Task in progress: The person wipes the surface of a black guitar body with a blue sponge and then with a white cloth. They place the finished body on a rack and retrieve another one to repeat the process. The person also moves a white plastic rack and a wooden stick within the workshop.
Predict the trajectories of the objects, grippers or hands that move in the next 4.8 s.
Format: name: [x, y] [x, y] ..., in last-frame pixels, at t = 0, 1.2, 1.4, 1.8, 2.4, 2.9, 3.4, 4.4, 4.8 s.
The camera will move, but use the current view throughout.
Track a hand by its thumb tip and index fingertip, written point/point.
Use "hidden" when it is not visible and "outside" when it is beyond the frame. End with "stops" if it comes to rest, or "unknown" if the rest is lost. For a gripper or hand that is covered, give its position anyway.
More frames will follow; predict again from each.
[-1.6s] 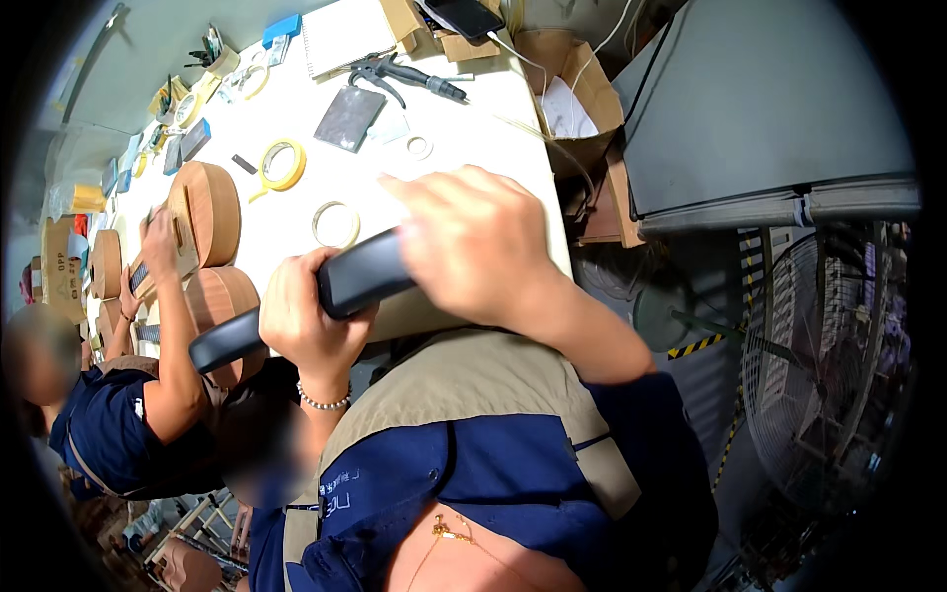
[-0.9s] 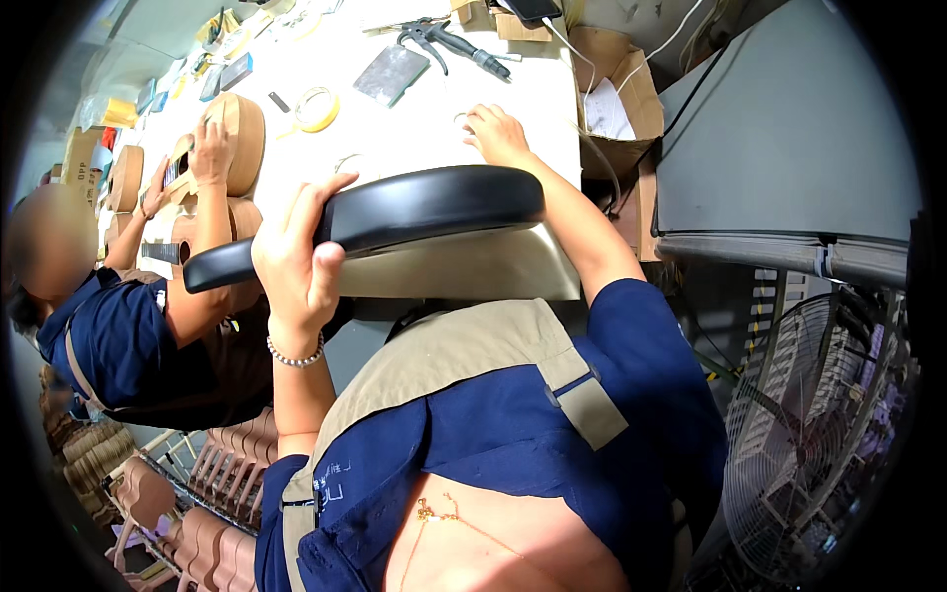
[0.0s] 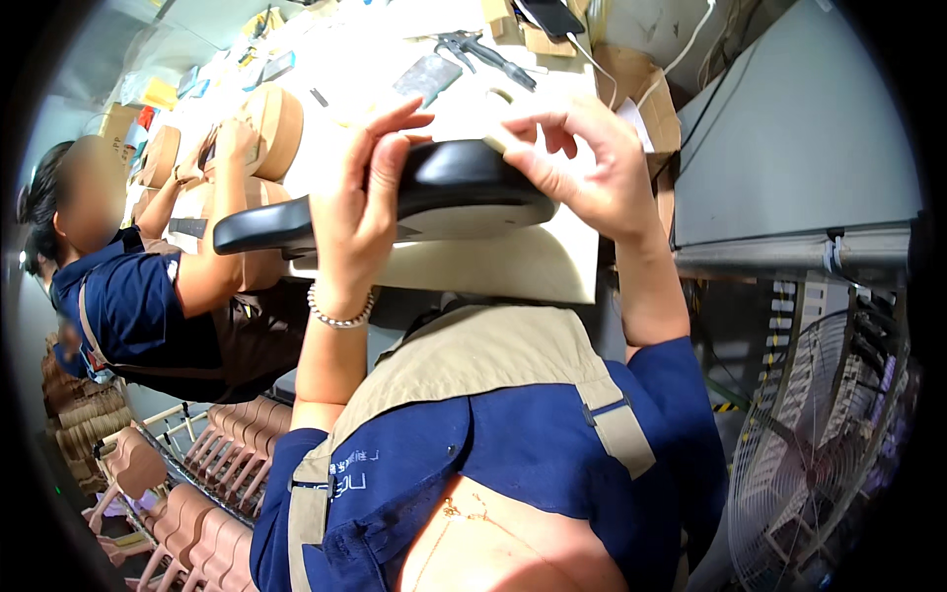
black and silver guitar body: [414, 189] [423, 183] [427, 180] [458, 181] [444, 182] [416, 222] [432, 214] [510, 333] [539, 362]
small roll of masking tape: [500, 99] [500, 58] [555, 29] [587, 96] [542, 100] hidden hidden [515, 152] [515, 152]
left hand: [405, 136]/[414, 101] [402, 141]/[397, 137] [419, 141]/[380, 103] [512, 161]/[462, 93] [398, 157]/[381, 101] [320, 233]/[276, 222] [271, 242]/[292, 224] [391, 416]/[374, 381] [370, 382]/[368, 348]
right hand: [520, 146]/[520, 117] [462, 136]/[478, 94] [521, 96]/[538, 85] [582, 122]/[578, 120] [511, 177]/[531, 144] [513, 143]/[505, 129] [611, 209]/[594, 190] [675, 302]/[667, 268] [738, 343]/[687, 300]

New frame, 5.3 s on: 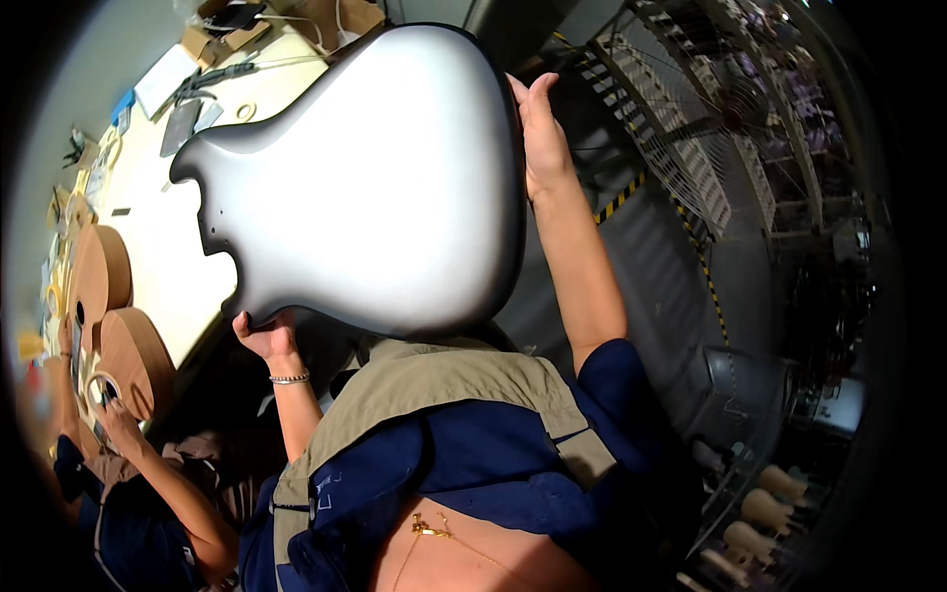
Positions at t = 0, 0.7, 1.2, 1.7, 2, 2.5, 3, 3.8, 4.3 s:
black and silver guitar body: [370, 192] [489, 252] [707, 366] [709, 421] [723, 453] [680, 488] [657, 495] [646, 498] [642, 504]
wire hanging hook: hidden hidden hidden hidden hidden [643, 513] [646, 515] [670, 519] [670, 519]
left hand: [242, 311]/[247, 280] [353, 278]/[361, 219] [707, 393]/[715, 354] [741, 397]/[757, 361] [753, 420]/[758, 428] [680, 483]/[684, 483] [657, 491]/[666, 490] [644, 492]/[651, 495] [634, 496]/[641, 497]
right hand: [554, 66]/[486, 64] [617, 244]/[591, 244] [657, 404]/[666, 364] [689, 445]/[692, 455] [687, 478]/[692, 481] [635, 502]/[625, 515] [630, 508]/[629, 508] [628, 504]/[624, 508] [591, 510]/[587, 510]

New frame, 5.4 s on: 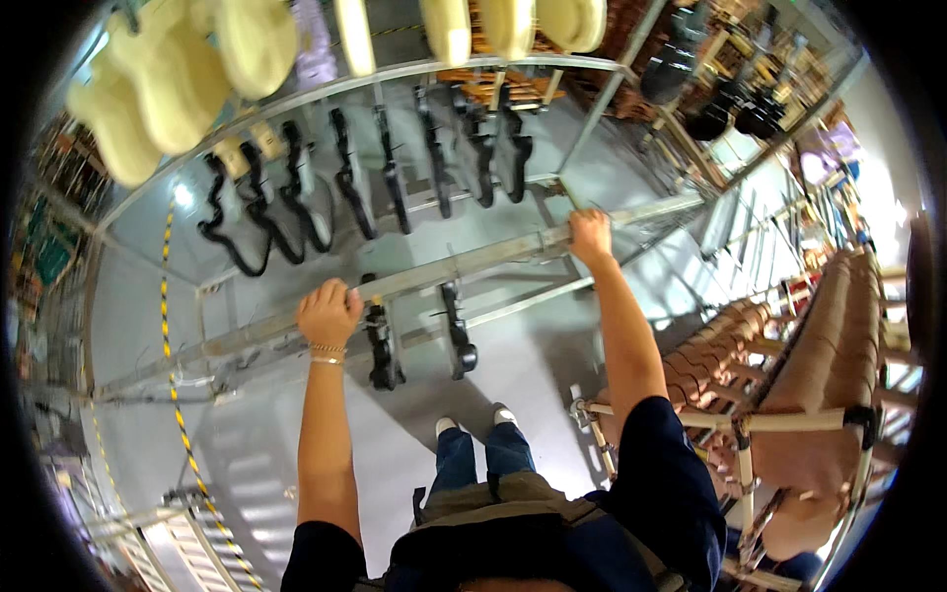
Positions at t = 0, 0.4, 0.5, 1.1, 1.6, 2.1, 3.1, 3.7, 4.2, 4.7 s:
metal guitar hanging rack: [436, 269] [383, 306] [383, 311] [430, 307] [458, 349] [397, 307] [340, 362] [436, 394] [510, 422] [467, 458]
left hand: [353, 290]/[343, 291] [322, 313]/[314, 315] [315, 317]/[307, 319] [251, 329]/[248, 322] [245, 340]/[218, 332] [411, 379]/[407, 370] [432, 304]/[425, 305] [416, 350]/[399, 323] [353, 344]/[356, 341] [362, 390]/[345, 387]
right hand: [575, 234]/[571, 224] [561, 258]/[556, 250] [557, 272]/[553, 262] [491, 304]/[491, 294] [779, 258]/[800, 258] [779, 207]/[771, 218] [798, 286]/[789, 297] [798, 316]/[795, 309] [793, 351]/[792, 349] [763, 423]/[768, 416]

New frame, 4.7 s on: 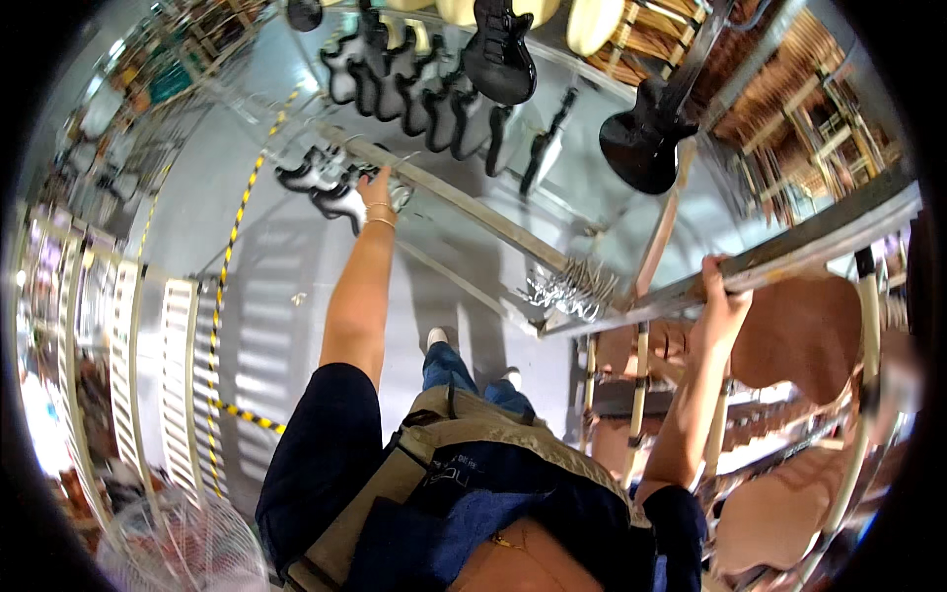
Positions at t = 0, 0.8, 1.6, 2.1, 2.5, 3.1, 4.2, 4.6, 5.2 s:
metal guitar hanging rack: [422, 178] [358, 300] [302, 231] [377, 101] stops
white slatted shelf cart: [126, 363] [126, 363] [126, 363] [126, 363] [126, 363] [92, 332] [100, 330] [100, 340] [102, 351]
left hand: [387, 166]/[377, 167] [686, 412]/[667, 372] [503, 534]/[470, 482] [143, 371]/[137, 367] [120, 337]/[117, 340] [85, 346]/[72, 347] [83, 359]/[79, 355] stops
right hand: [710, 264]/[718, 262] [618, 382]/[646, 332] [557, 371]/[572, 345] [408, 327]/[416, 324] [294, 256]/[299, 261] [105, 250]/[94, 241] [100, 240]/[87, 244] [101, 235]/[90, 238] [104, 227]/[93, 229]

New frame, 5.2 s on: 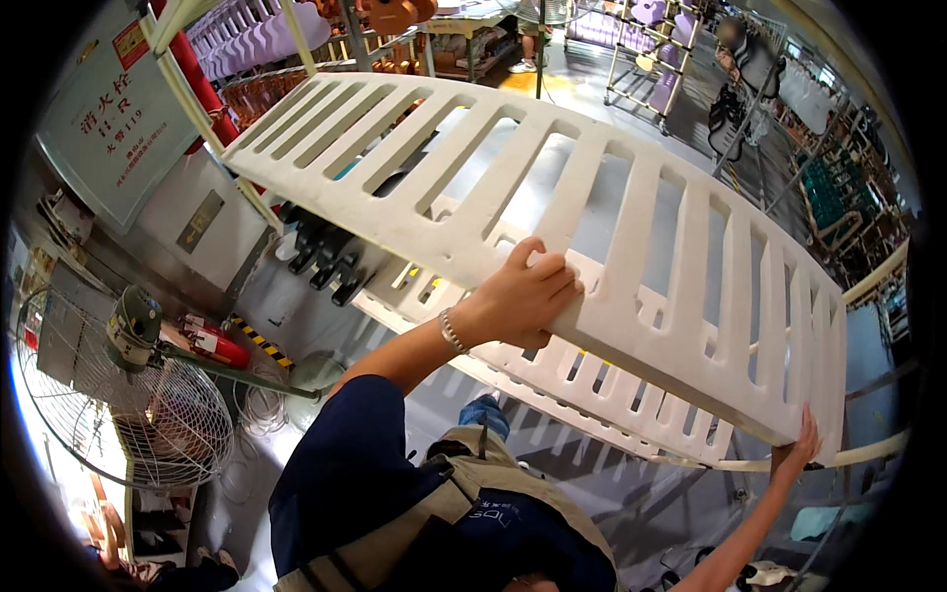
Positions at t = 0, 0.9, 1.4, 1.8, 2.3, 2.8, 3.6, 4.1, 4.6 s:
white slatted shelf cart: [570, 252] [577, 254] [586, 253] [592, 251] [604, 264] [612, 260] [636, 247] [615, 251] [587, 266]
left hand: [548, 323]/[572, 289] [582, 273]/[575, 258] [595, 242]/[573, 241] [554, 224]/[542, 233] [526, 223]/[516, 237] [502, 219]/[493, 232] [491, 220]/[472, 235] [404, 235]/[396, 245] [397, 247]/[397, 259]
right hand: [786, 435]/[808, 406] [784, 408]/[813, 363] [824, 380]/[823, 361] [822, 384]/[826, 364] [819, 382]/[823, 366] [813, 384]/[820, 368] [812, 391]/[823, 377] [808, 401]/[820, 385] [804, 402]/[816, 383]

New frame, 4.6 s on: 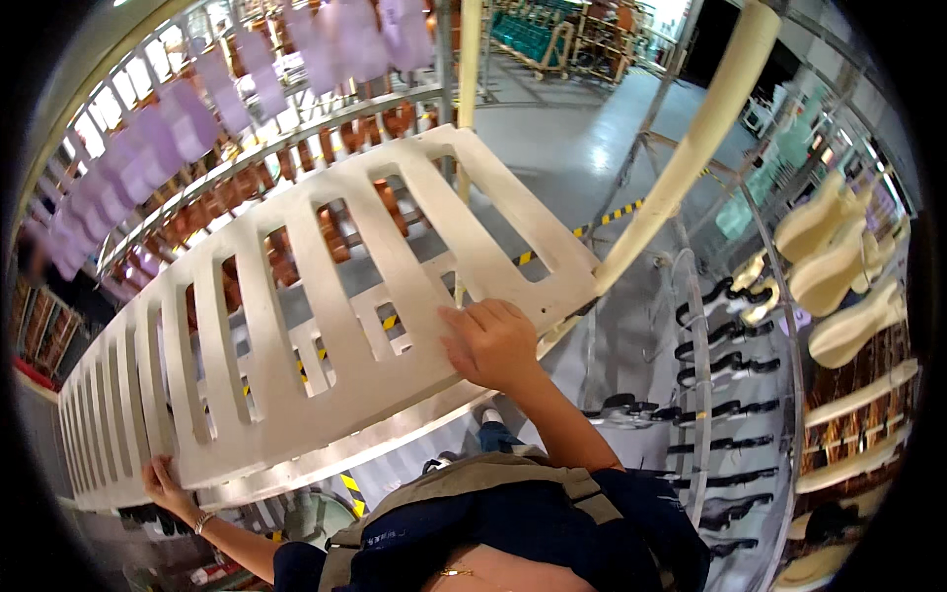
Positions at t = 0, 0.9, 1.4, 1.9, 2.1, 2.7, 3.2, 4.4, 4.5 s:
white slatted shelf cart: [303, 333] [263, 351] [229, 364] [225, 363] [242, 353] [289, 337] [308, 324] [276, 342] [271, 334]
left hand: [154, 460]/[163, 462] [161, 462]/[170, 463] [162, 461]/[171, 462] [156, 467]/[166, 466] [154, 463]/[165, 467] [151, 463]/[161, 465] [153, 464]/[157, 461] [166, 453]/[175, 454] [168, 441]/[176, 441]
right hand: [449, 339]/[448, 311] [450, 341]/[444, 315] [447, 338]/[442, 320] [431, 347]/[425, 325] [432, 348]/[426, 327] [429, 348]/[427, 329] [432, 348]/[427, 331] [436, 295]/[429, 289] [433, 274]/[428, 270]

